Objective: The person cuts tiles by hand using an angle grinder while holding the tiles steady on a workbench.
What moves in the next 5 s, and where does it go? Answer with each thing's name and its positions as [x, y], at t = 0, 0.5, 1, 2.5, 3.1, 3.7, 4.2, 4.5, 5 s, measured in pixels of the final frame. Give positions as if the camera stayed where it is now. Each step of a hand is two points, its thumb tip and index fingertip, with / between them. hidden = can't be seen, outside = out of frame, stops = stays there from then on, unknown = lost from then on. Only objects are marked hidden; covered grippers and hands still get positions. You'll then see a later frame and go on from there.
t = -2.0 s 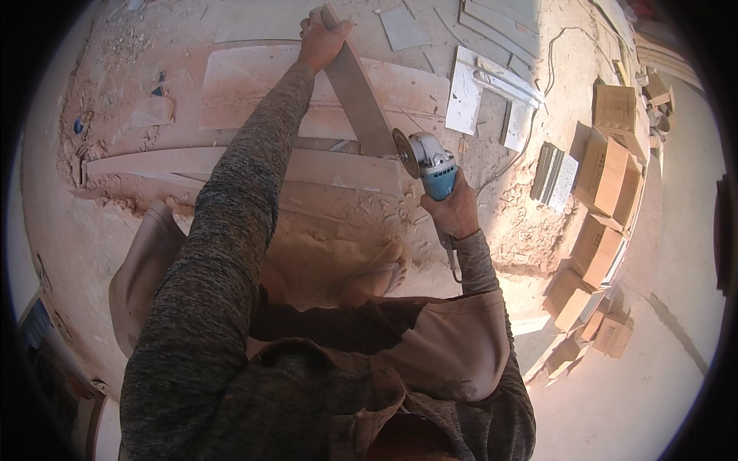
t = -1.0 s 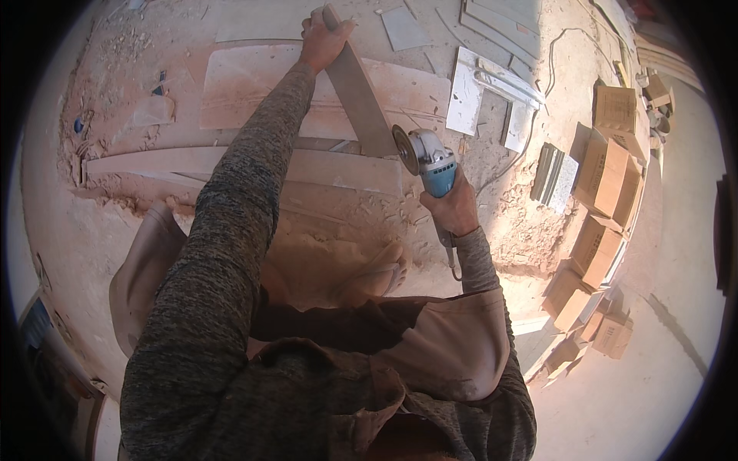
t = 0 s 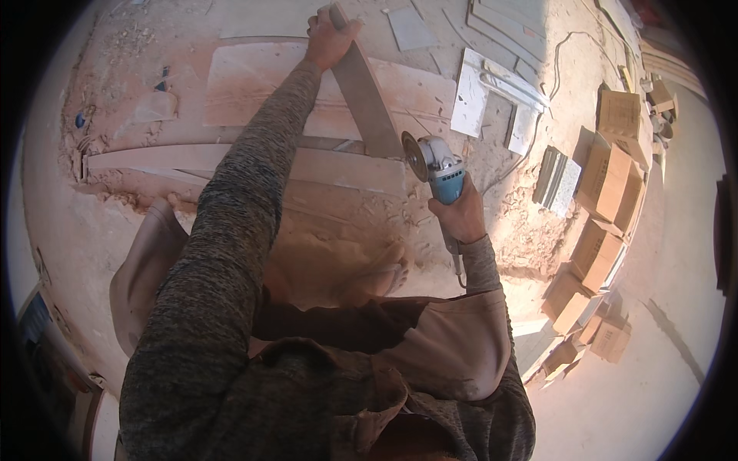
blue and silver angle grinder: [445, 177] [441, 176] [441, 174] [438, 167] [437, 166] [439, 170] [437, 167] stops

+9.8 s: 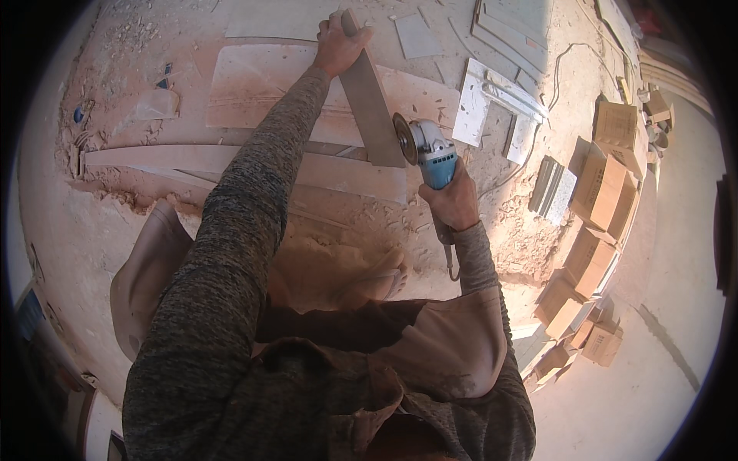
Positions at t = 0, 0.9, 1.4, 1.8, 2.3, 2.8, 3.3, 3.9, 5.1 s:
blue and silver angle grinder: [436, 161] [434, 155] [443, 165] [443, 186] [442, 188] [440, 183] [438, 176] [436, 168] [434, 159]

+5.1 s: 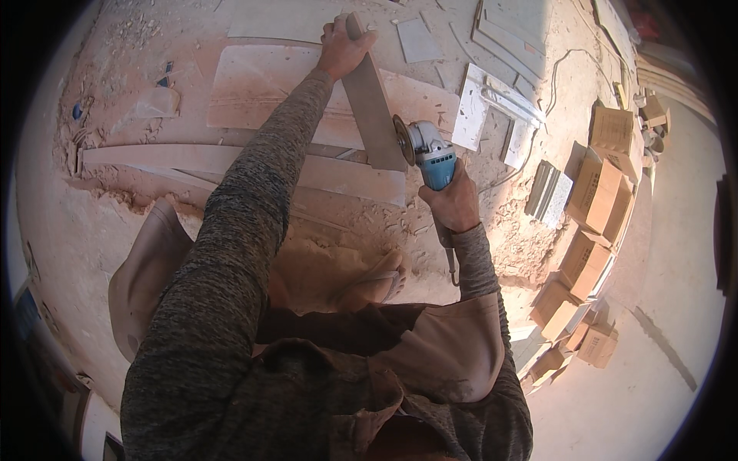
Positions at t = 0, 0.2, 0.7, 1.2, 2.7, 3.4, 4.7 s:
blue and silver angle grinder: [435, 163] [435, 161] [434, 159] [434, 156] [432, 146] [431, 144] [437, 166]
right hand: [425, 187]/[447, 168] [425, 187]/[447, 168] [424, 184]/[447, 167] [423, 183]/[446, 163] [420, 173]/[443, 153] [419, 171]/[440, 150] [426, 191]/[448, 171]

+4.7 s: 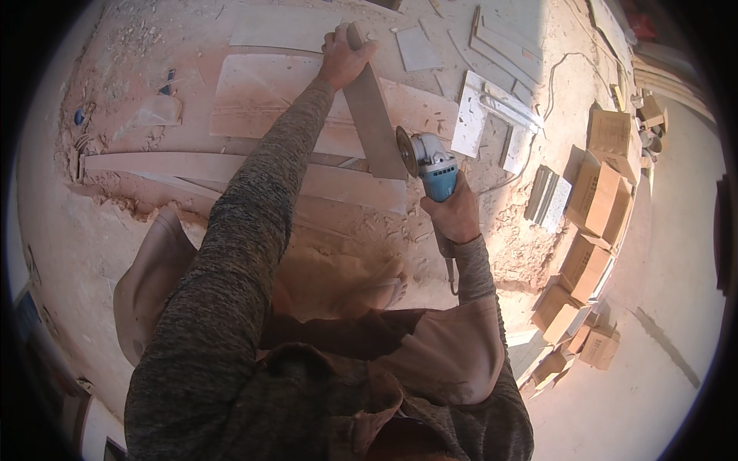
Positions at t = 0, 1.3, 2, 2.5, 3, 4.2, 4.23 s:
blue and silver angle grinder: [437, 174] [432, 159] [430, 154] [430, 150] [430, 148] [426, 140] [426, 140]
right hand: [426, 198]/[448, 179] [422, 185]/[444, 164] [420, 180]/[444, 161] [419, 177]/[442, 158] [418, 176]/[442, 155] [414, 169]/[438, 148] [414, 168]/[438, 148]

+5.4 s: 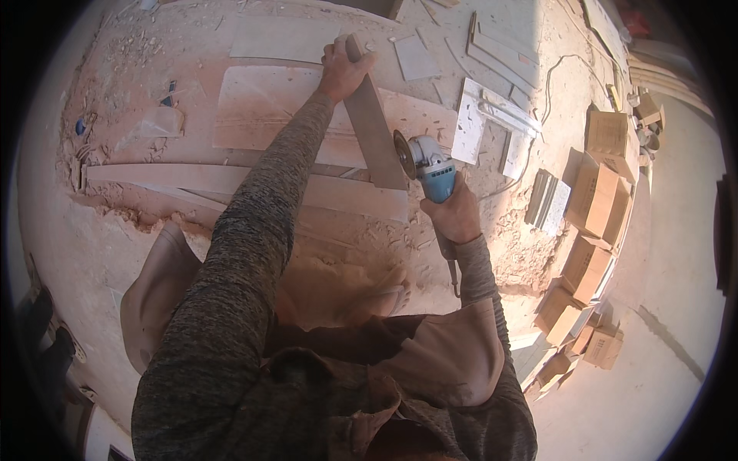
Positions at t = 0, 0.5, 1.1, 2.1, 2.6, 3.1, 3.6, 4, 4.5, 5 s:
blue and silver angle grinder: [435, 175] [432, 170] [430, 161] [427, 152] [427, 150] [426, 147] [426, 144] [425, 141] [424, 139] [423, 136]
right hand: [426, 200]/[446, 181] [424, 195]/[446, 174] [422, 187]/[444, 166] [417, 180]/[441, 158] [418, 179]/[440, 159] [415, 177]/[439, 156] [417, 174]/[438, 154] [415, 171]/[435, 150] stops

